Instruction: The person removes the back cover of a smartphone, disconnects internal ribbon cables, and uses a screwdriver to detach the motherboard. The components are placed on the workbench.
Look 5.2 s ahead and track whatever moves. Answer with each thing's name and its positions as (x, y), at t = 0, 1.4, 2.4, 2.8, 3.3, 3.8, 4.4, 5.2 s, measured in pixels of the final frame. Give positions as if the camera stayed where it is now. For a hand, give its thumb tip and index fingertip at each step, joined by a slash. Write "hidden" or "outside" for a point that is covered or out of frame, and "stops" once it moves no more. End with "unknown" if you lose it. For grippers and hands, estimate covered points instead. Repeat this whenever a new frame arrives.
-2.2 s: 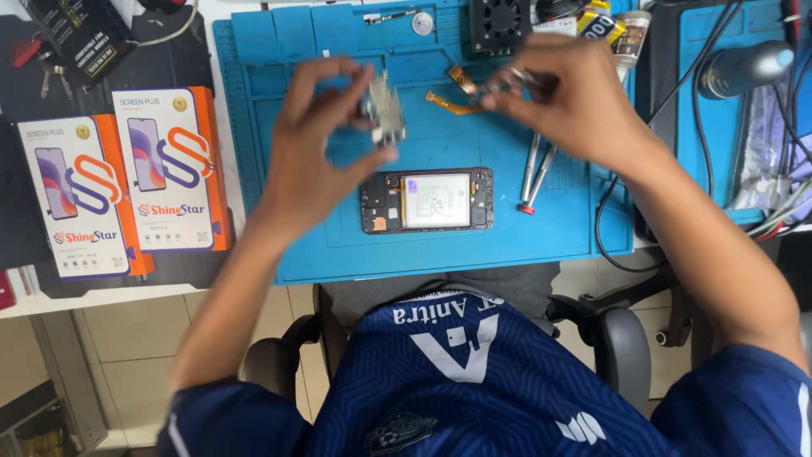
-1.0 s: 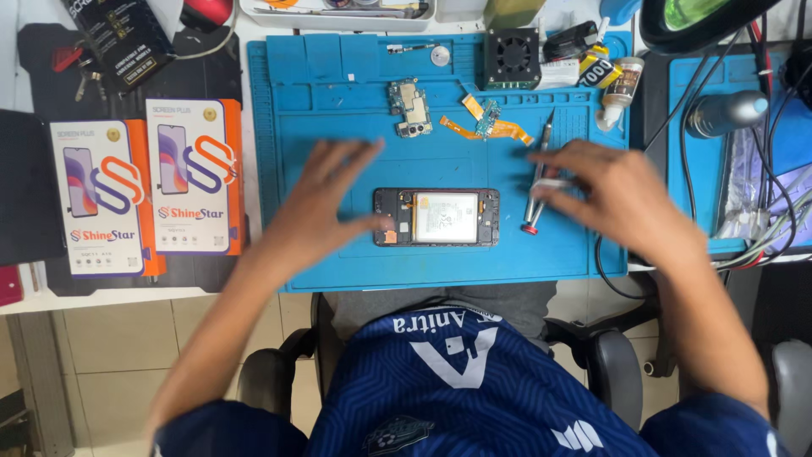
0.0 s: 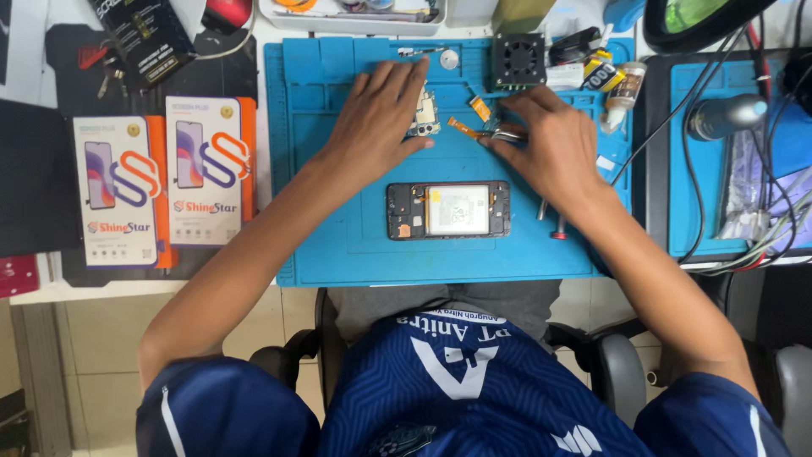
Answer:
smartphone with exposed battery: (448, 209) (448, 209) (455, 214) (435, 194) (462, 192) (451, 168) (447, 166) (454, 163)
phone motherboard: (424, 114) (426, 140) (420, 133) stops
small circuit board with orange ribbon cables: (488, 124) (508, 132) stops
silver tweezers: (507, 135) (535, 161) (544, 180) (551, 180) (612, 171) stops
red-capped silver screwdriver: (561, 223) (561, 223) (567, 206) (569, 202) (583, 188) stops
silver precision knife: (543, 208) (543, 208) (577, 141) stops
left hand: (428, 149)/(421, 58) (432, 186)/(432, 119) (436, 265)/(427, 180) (414, 219)/(405, 126) (394, 136)/(476, 105) (376, 119)/(472, 103) (381, 117)/(462, 95) (396, 109)/(470, 93)
right hand: (485, 142)/(504, 105) (514, 183)/(526, 153) (540, 203)/(548, 172) (551, 202)/(563, 173) (583, 183)/(605, 162) (498, 242)/(509, 213) (503, 220)/(512, 210) (491, 235)/(491, 219)

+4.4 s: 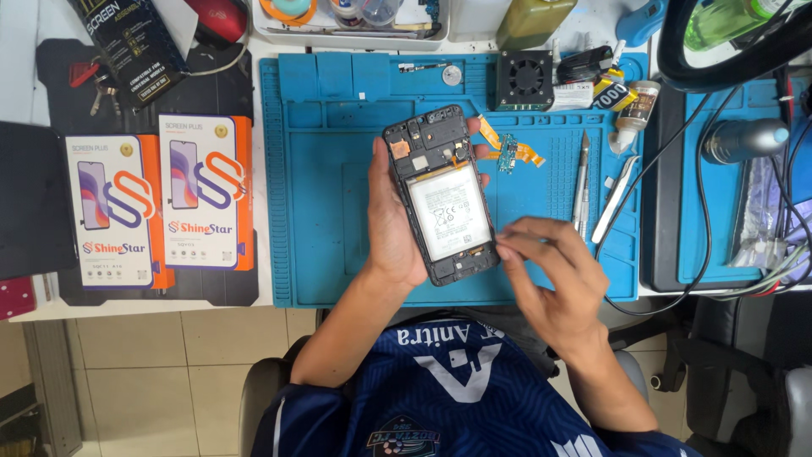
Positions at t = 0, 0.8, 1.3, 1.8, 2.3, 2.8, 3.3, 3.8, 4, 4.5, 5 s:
smartphone with exposed battery: (440, 196) (448, 193) (446, 194) (466, 216) (480, 229) (497, 271) (523, 271) (499, 251) (474, 245) (390, 222) (341, 230)
left hand: (372, 140)/(457, 117) (388, 134)/(465, 116) (400, 138)/(433, 93) (407, 210)/(477, 137) (481, 225)/(491, 161) (501, 272)/(508, 200) (540, 294)/(528, 225) (520, 288)/(495, 230) (494, 281)/(468, 241) (410, 253)/(375, 244) (334, 266)/(286, 234)
right hand: (500, 246)/(508, 237) (487, 260)/(486, 245) (460, 291)/(473, 235) (435, 297)/(480, 228) (469, 269)/(479, 212) (532, 295)/(520, 244) (547, 292)/(538, 233) (511, 286)/(509, 239) (486, 289)/(490, 240) (529, 310)/(541, 277) outside

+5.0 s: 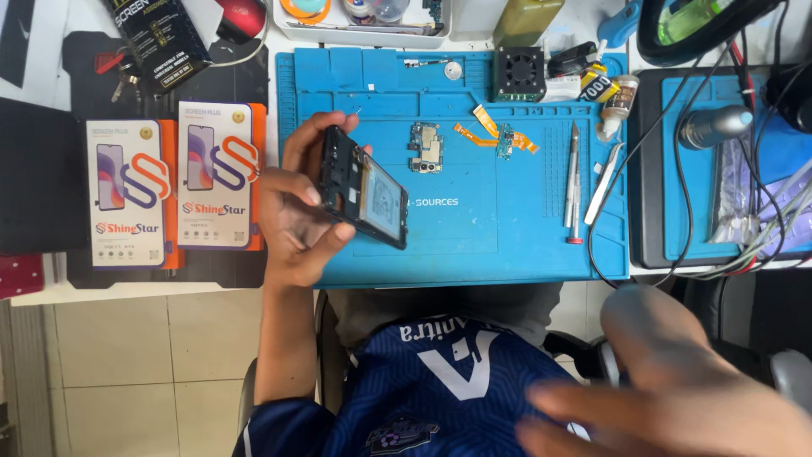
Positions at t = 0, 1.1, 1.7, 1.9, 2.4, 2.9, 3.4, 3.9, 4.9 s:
smartphone with exposed battery: (365, 190) (389, 204) (408, 215) (411, 217) (419, 219) (422, 210) (428, 206) stops
white product certificate card: hidden hidden hidden hidden hidden hidden hidden outside (380, 25)
left hand: (357, 225)/(313, 194) (372, 231)/(347, 199) (415, 242)/(393, 219) (417, 243)/(396, 220) (432, 250)/(403, 223) (441, 239)/(412, 208) (453, 241)/(428, 210) (452, 239)/(427, 205) (451, 240)/(425, 204)
right hand: (461, 385)/(484, 373) (578, 75)/(575, 61) (530, 45)/(536, 30) (558, 93)/(567, 47) (433, 10)/outside (434, 39)/(416, 24) (437, 16)/(421, 6) outside (425, 30)/(420, 19)

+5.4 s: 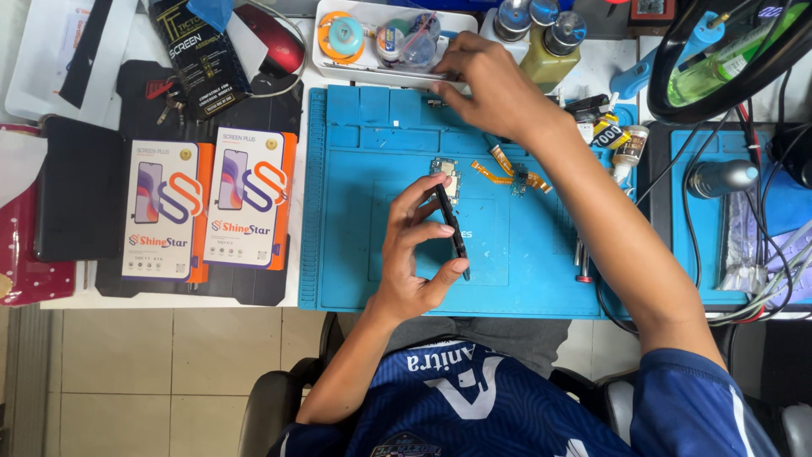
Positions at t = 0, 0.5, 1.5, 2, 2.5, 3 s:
smartphone with exposed battery: (453, 230) (453, 230) (463, 224) (467, 223) (469, 224) (485, 230)
white product certificate card: (412, 72) (425, 69) (598, 20) (501, 49) (504, 50) (603, 192)
left hand: (472, 264)/(450, 229) (472, 263)/(448, 227) (486, 251)/(465, 219) (496, 245)/(476, 217) (497, 249)/(443, 200) (511, 255)/(458, 204)
right hand: (446, 86)/(442, 73) (447, 70)/(448, 62) (591, 39)/(603, 17) (531, 57)/(513, 30) (534, 60)/(518, 34) (563, 198)/(561, 201)

